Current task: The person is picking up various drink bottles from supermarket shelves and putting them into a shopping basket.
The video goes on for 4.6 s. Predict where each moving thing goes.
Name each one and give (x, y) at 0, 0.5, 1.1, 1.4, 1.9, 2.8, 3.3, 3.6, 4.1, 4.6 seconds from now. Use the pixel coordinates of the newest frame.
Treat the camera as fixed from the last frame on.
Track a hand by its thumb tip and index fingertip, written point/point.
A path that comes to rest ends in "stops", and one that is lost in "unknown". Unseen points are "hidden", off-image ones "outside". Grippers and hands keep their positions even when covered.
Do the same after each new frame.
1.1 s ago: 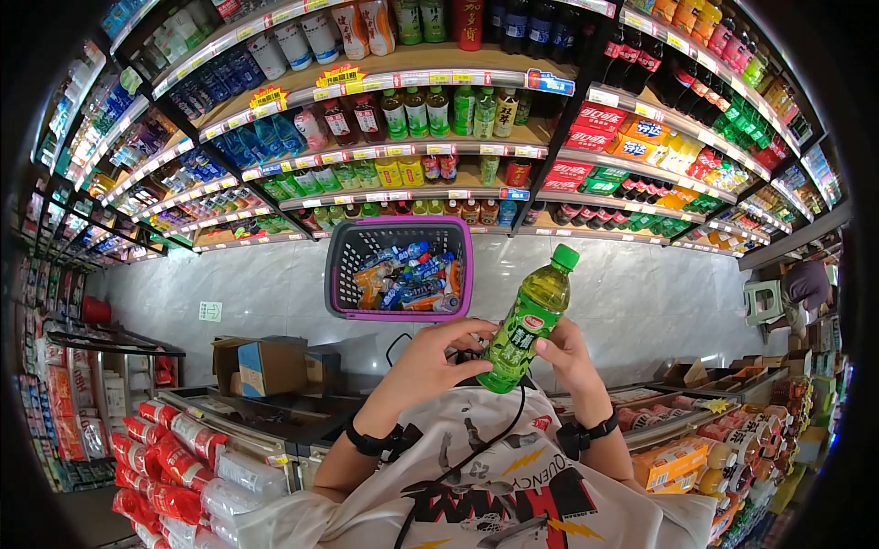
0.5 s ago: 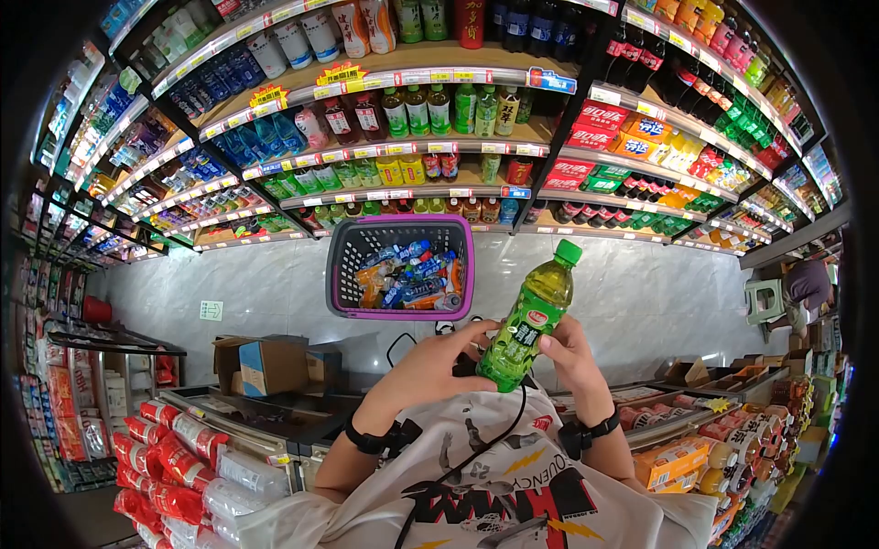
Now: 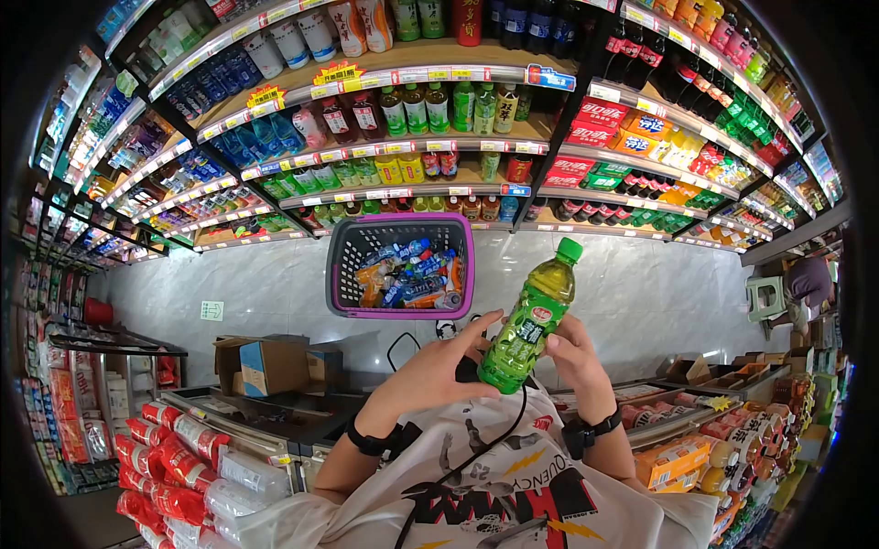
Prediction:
left hand: (499, 396)/(502, 313) (489, 387)/(498, 349) (485, 392)/(496, 365) (484, 383)/(492, 361) (482, 380)/(489, 364) (476, 362)/(479, 355) (470, 360)/(472, 356) stops
right hand: (550, 336)/(530, 311) (567, 329)/(542, 304) (567, 337)/(531, 313) (567, 329)/(530, 313) (569, 324)/(527, 310) (564, 313)/(530, 302) (561, 311)/(529, 302) unknown

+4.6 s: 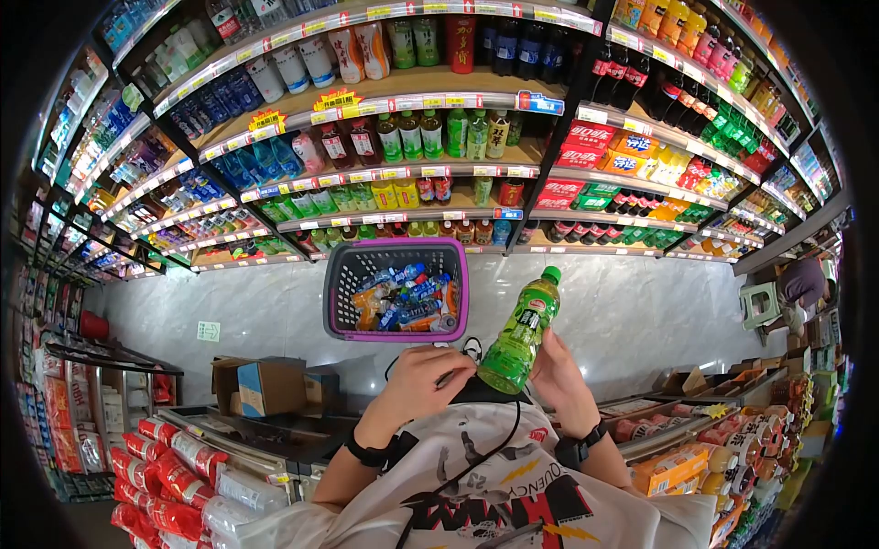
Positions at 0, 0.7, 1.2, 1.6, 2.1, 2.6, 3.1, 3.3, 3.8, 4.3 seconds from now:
green tea bottle with green cap: (522, 332) (520, 332) (519, 332) (518, 332) (516, 333) (515, 333) (514, 311) (485, 283) (415, 207) (464, 173)
left hand: (466, 374)/(468, 368) (466, 371)/(466, 365) (464, 374)/(467, 369) (468, 374)/(470, 369) (462, 377)/(463, 373) (461, 372)/(463, 365) (457, 346)/(454, 330) (454, 328)/(448, 287) (421, 249)/(404, 212) (443, 204)/(444, 164)

